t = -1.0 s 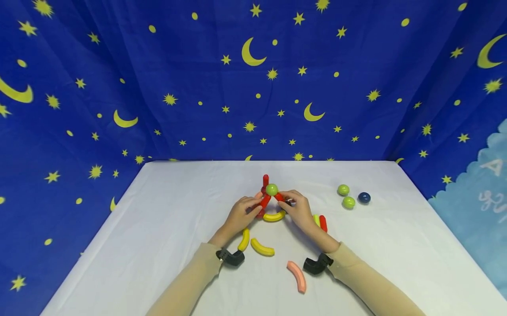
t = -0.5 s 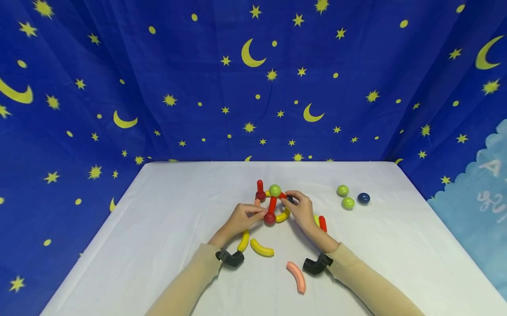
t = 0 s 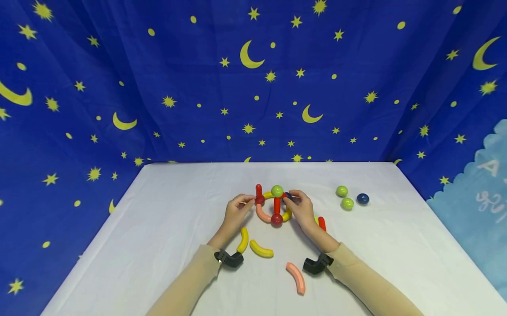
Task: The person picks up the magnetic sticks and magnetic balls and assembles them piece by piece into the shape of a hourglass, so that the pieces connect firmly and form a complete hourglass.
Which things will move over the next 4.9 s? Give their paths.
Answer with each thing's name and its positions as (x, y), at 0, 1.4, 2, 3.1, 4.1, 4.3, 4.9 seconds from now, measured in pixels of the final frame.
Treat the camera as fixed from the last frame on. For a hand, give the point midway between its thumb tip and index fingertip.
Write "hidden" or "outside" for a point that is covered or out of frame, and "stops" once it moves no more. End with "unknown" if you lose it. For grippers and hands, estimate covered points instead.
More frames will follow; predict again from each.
red straight magnetic stick: (322, 224) (322, 224) (322, 224) (323, 228) (295, 187) (282, 180) (267, 179)
right hand: (284, 195) (272, 201) (275, 199) (318, 215) (294, 182) (281, 174) (264, 173)

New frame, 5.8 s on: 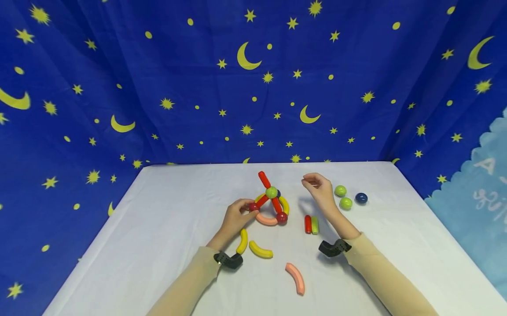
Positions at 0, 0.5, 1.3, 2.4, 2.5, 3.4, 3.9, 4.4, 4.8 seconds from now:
lime green straight magnetic stick: (314, 226) (314, 226) (315, 226) (295, 189) (288, 184) (276, 179) stops
right hand: (302, 180) (333, 188) (311, 211) (296, 179) (289, 175) (279, 170) (299, 172) (332, 188) (342, 199)

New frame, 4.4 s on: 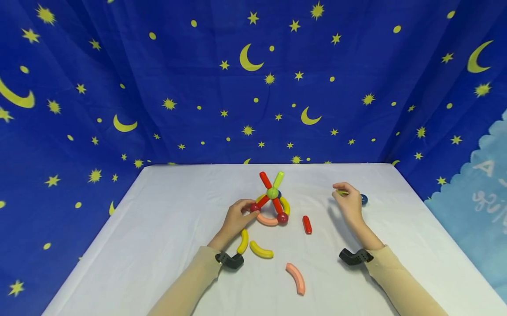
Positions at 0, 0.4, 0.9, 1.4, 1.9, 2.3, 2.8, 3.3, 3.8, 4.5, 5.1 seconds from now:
lime green magnetic ball: (346, 204) (346, 204) (342, 205) (307, 176) (268, 160) (259, 165) stops
left hand: (256, 208) (256, 207) (256, 207) (256, 208) (256, 207) (256, 208) (256, 208) (254, 183) (252, 162) (255, 166) (255, 166)
right hand: (332, 189) (342, 200) (338, 201) (304, 174) (264, 158) (254, 163) (253, 165) (253, 166) (285, 158) (337, 183) (331, 182)

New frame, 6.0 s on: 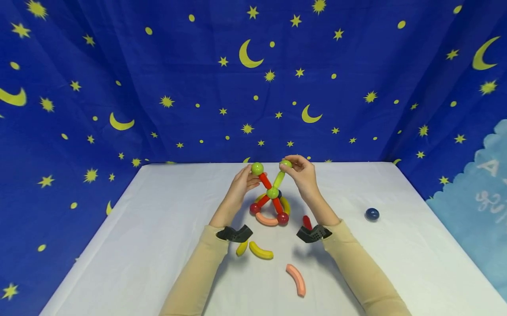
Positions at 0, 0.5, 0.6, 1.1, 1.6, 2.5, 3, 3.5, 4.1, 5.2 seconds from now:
pink curved magnetic stick: (299, 277) (299, 277) (299, 277) (299, 277) (299, 277) (298, 274) (302, 215) (299, 164) (274, 151) (271, 160)
right hand: (281, 162) (285, 159) (290, 160) (298, 197) (291, 232) (288, 264) (294, 213) (292, 162) (269, 148) (267, 156)

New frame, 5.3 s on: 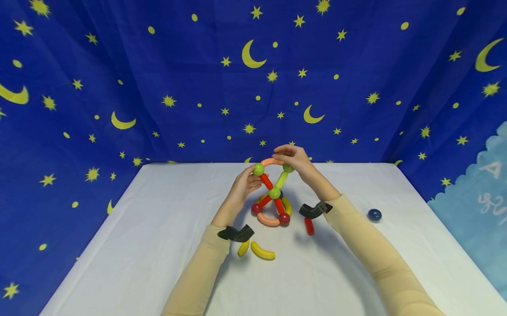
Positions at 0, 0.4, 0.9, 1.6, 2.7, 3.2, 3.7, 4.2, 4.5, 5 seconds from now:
red straight magnetic stick: (309, 226) (309, 226) (309, 226) (296, 199) (280, 189) stops
dark blue magnetic ball: (375, 215) (375, 215) (375, 215) (375, 215) (375, 215) (375, 215) (375, 213) (376, 212) (351, 199) (293, 181)
right hand: (271, 154) (298, 162) (306, 210) (298, 190) (274, 189) (290, 191) (356, 195) (370, 210) (346, 197) (289, 181)

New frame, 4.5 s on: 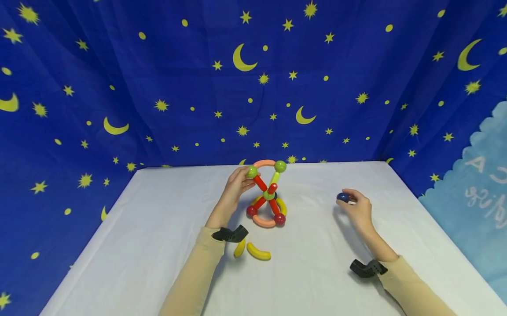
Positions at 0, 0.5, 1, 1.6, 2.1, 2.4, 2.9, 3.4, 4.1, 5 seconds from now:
dark blue magnetic ball: (344, 197) (286, 181) (276, 181) stops
yellow curved magnetic stick: (257, 254) (257, 254) (257, 254) (257, 254) (257, 253) (261, 257) (286, 245) (285, 245) (301, 213) (290, 175)
right hand: (339, 196) (282, 181) (270, 180) (286, 191) (254, 253) (262, 252) (288, 235) (277, 249) (289, 216) (283, 175)

